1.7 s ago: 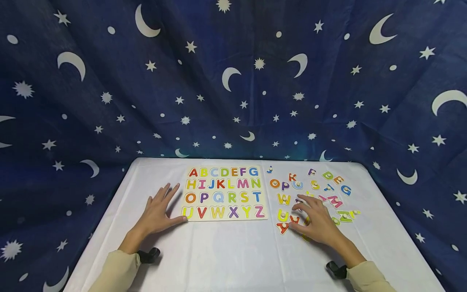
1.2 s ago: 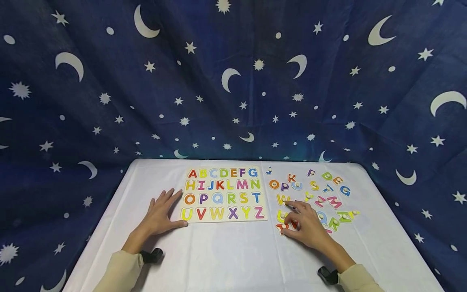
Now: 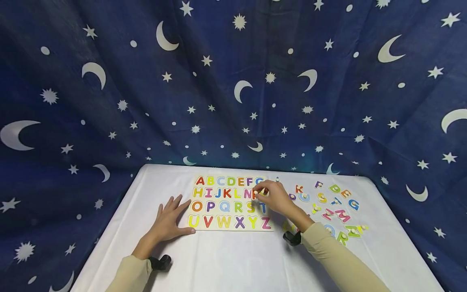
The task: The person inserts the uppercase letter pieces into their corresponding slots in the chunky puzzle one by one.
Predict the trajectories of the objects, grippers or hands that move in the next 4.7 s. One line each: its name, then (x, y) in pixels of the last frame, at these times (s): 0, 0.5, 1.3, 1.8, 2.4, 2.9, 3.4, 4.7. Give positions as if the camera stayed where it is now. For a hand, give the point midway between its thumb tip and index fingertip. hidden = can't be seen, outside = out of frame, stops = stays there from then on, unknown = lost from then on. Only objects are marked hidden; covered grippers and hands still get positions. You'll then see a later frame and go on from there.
red letter A piece: (255, 195) (221, 182) (199, 182) stops
yellow letter B piece: (315, 250) (315, 250) (315, 250) (315, 250) (315, 250) (315, 250) (315, 250) (299, 220)
right hand: (256, 195) (221, 181) (201, 180) (200, 182) (203, 179) (249, 186) (306, 218) (303, 223)

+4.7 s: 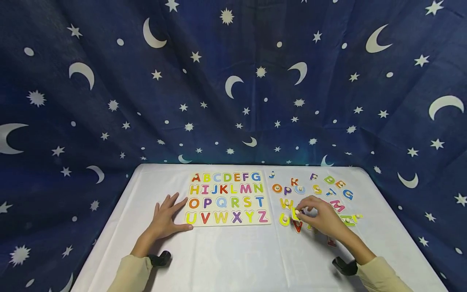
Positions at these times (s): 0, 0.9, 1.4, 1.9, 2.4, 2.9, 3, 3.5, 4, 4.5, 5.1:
yellow letter B piece: (294, 213) (232, 178) (206, 177) stops
right hand: (298, 216) (233, 179) (208, 178) (207, 178) (209, 176) (249, 178) (261, 177) (301, 186) (302, 190) stops

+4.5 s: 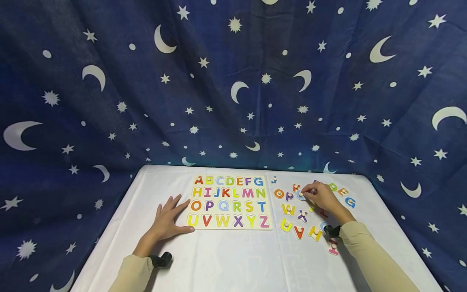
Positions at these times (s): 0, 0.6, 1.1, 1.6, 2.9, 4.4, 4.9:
light blue letter C piece: (301, 195) (301, 196) (274, 182) (234, 179) (220, 181) stops
right hand: (305, 195) (304, 197) (276, 183) (236, 179) (226, 176) (332, 184) (337, 189)

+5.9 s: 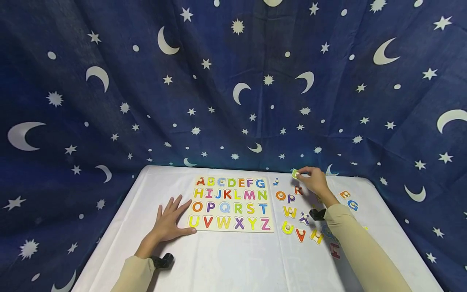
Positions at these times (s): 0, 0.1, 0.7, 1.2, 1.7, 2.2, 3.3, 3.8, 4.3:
green letter D piece: (295, 174) (286, 173) (239, 177) (231, 182) stops
right hand: (300, 175) (290, 174) (241, 177) (232, 182) (233, 183) (242, 177) (344, 189) (351, 197) (351, 197)

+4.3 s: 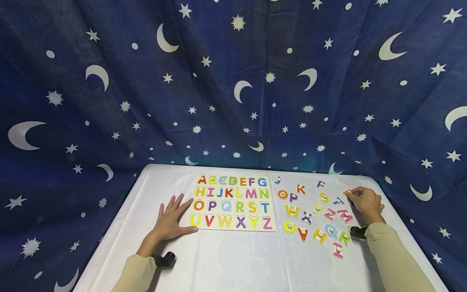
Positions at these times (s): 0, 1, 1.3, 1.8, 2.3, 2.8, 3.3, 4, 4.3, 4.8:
orange letter E piece: (347, 193) (321, 178) (297, 175) (259, 176) (243, 182) stops
right hand: (355, 196) (325, 178) (302, 175) (262, 176) (245, 181) (244, 182) (244, 182) (249, 179) (260, 178) (281, 178)

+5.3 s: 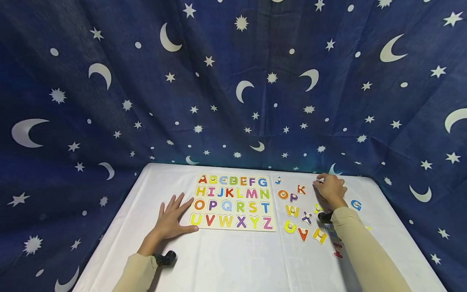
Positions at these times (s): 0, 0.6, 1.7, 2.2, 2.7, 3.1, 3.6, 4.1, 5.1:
purple letter F piece: (320, 183) (322, 185) (307, 178) (272, 177) (252, 182) stops
right hand: (318, 181) (326, 187) (309, 177) (274, 176) (254, 181) (253, 182) (253, 182) (254, 182) (271, 175)

